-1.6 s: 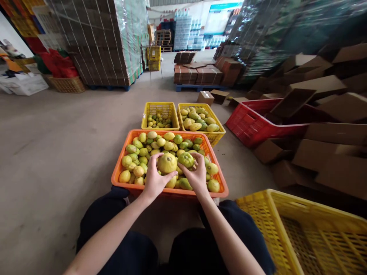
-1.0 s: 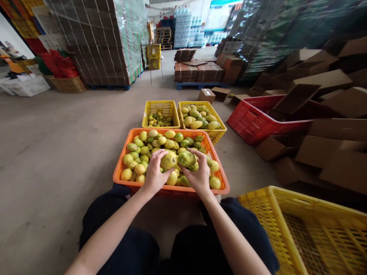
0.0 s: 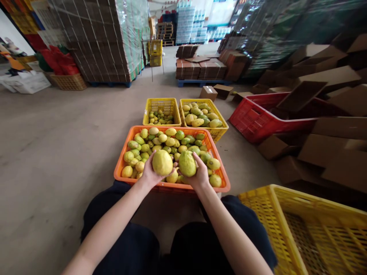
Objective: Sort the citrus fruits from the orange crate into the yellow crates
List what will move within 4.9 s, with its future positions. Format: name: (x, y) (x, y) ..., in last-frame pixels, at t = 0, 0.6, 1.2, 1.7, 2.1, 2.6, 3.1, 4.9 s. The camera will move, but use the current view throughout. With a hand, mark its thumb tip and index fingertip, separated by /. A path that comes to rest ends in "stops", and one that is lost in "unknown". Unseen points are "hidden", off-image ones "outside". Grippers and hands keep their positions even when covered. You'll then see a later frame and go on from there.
round yellow citrus: (162, 162) (155, 159) (158, 158) (156, 160) (157, 161) (158, 166) (157, 165) (162, 157)
bumpy green citrus: (188, 163) (187, 163) (184, 164) (186, 162) (183, 163) (182, 166) (180, 165) hidden
left hand: (156, 150)/(167, 152) (147, 151)/(152, 152) (152, 151)/(158, 150) (149, 155)/(160, 154) (151, 152)/(157, 151) (154, 151)/(159, 154) (152, 152)/(156, 151) (155, 151)/(158, 148)
right hand: (190, 152)/(185, 154) (193, 156)/(186, 156) (188, 156)/(184, 155) (189, 155)/(184, 155) (187, 154)/(181, 154) (185, 151)/(181, 156) (181, 151)/(179, 155) (161, 154)/(160, 154)

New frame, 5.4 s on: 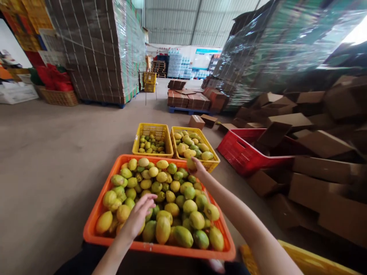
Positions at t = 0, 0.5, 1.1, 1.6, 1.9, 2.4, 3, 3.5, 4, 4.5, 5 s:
large wrinkled yellow-green citrus: (172, 168) (172, 168) (172, 168) (171, 172) (139, 209) (127, 196) (128, 185) (150, 197) (143, 208) (154, 212) (149, 218)
smooth oval yellow citrus: hidden hidden hidden hidden hidden (151, 171) (153, 180) (180, 209) (172, 221) (177, 216) (173, 221)
left hand: (151, 199)/(156, 198) (151, 199)/(153, 201) (139, 227)/(138, 218) (143, 203)/(141, 196) (135, 196)/(142, 194) (115, 188)/(123, 183) (119, 179)/(133, 179) (143, 189)/(157, 197) (147, 215)/(145, 190) (163, 233)/(155, 198) (163, 233)/(153, 202)

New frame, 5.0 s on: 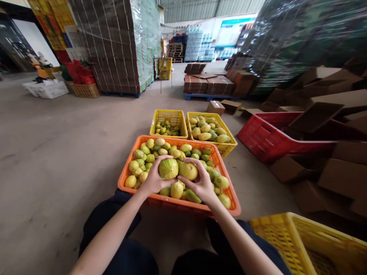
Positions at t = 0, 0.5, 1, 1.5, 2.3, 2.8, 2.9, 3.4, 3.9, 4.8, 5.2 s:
smooth oval yellow citrus: (188, 171) (184, 172) (184, 172) (184, 173) (184, 172) (185, 171) (184, 171) (182, 169) (182, 167) (180, 170) (184, 167)
left hand: (179, 180)/(172, 159) (170, 165)/(167, 157) (162, 157)/(169, 164) (161, 157)/(172, 167) (164, 158)/(169, 156) (164, 158)/(172, 166) (161, 157)/(174, 168) (158, 156)/(171, 169) (156, 156)/(171, 171) (169, 165)/(169, 169) (174, 171)/(167, 165)
right hand: (178, 176)/(184, 162) (182, 164)/(183, 162) (184, 163)/(179, 167) (184, 163)/(178, 166) (182, 162)/(178, 166) (184, 161)/(179, 164) (184, 161)/(179, 164) (179, 164)/(178, 166) (178, 160)/(175, 170) (178, 163)/(175, 174) (181, 161)/(180, 167)

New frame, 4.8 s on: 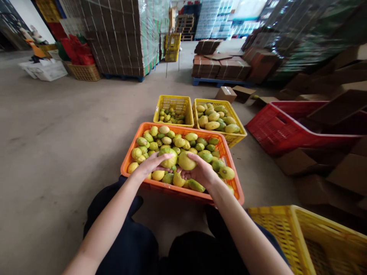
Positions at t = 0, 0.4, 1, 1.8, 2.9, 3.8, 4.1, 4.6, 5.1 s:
large wrinkled yellow-green citrus: (168, 157) (171, 156) (173, 153) (173, 154) (172, 154) (161, 159) (166, 158) (170, 158) (162, 150)
smooth oval yellow citrus: (187, 160) (191, 158) (195, 155) (196, 157) (192, 159) (186, 163) (192, 165) stops
left hand: (175, 155)/(174, 159) (181, 161)/(173, 154) (177, 162)/(174, 142) (182, 167)/(172, 143) (174, 155)/(172, 149) (156, 149)/(161, 149) (165, 147)/(167, 145) (168, 148)/(171, 146) (155, 143)/(160, 142)
right hand: (185, 152)/(181, 164) (188, 151)/(186, 157) (186, 163)/(198, 148) (185, 163)/(195, 147) (193, 149)/(189, 154) (190, 158)/(189, 155) (193, 156)/(193, 154) (196, 155)/(192, 153) (195, 156)/(190, 155)

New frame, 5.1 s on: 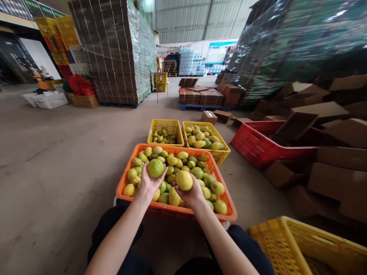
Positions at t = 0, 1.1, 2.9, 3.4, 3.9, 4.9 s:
large wrinkled yellow-green citrus: (155, 168) (159, 178) (140, 166) (185, 182) (197, 145) (191, 140)
left hand: (149, 161)/(153, 160) (158, 162)/(157, 167) (133, 158)/(135, 156) (164, 166)/(166, 164) (163, 169)/(165, 171) (160, 181)/(158, 181)
right hand: (184, 172)/(180, 171) (185, 173)/(185, 172) (147, 151)/(141, 154) (186, 172)/(184, 173) (200, 136)/(200, 136) (183, 175)/(184, 171)

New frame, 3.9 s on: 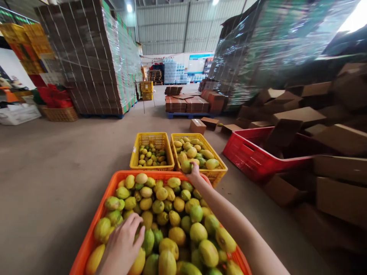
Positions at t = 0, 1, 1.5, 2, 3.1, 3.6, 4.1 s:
large wrinkled yellow-green citrus: (186, 166) (180, 159) stops
small wrinkled yellow citrus: hidden hidden (156, 190) (108, 226) (89, 232) (123, 244) outside
large smooth green citrus: hidden hidden hidden hidden (123, 230) (160, 261) (181, 271)
left hand: (140, 225)/(145, 224) (135, 247)/(134, 244) (108, 249)/(111, 238) (118, 236)/(111, 211) (89, 217)/(92, 217) (112, 221)/(127, 226) (134, 244)/(149, 258)
right hand: (189, 157)/(189, 157) (172, 217)/(173, 211) (155, 200)/(157, 188) (118, 220)/(123, 211) (118, 220)/(127, 224) (160, 246)/(150, 237) (184, 241)/(175, 253)

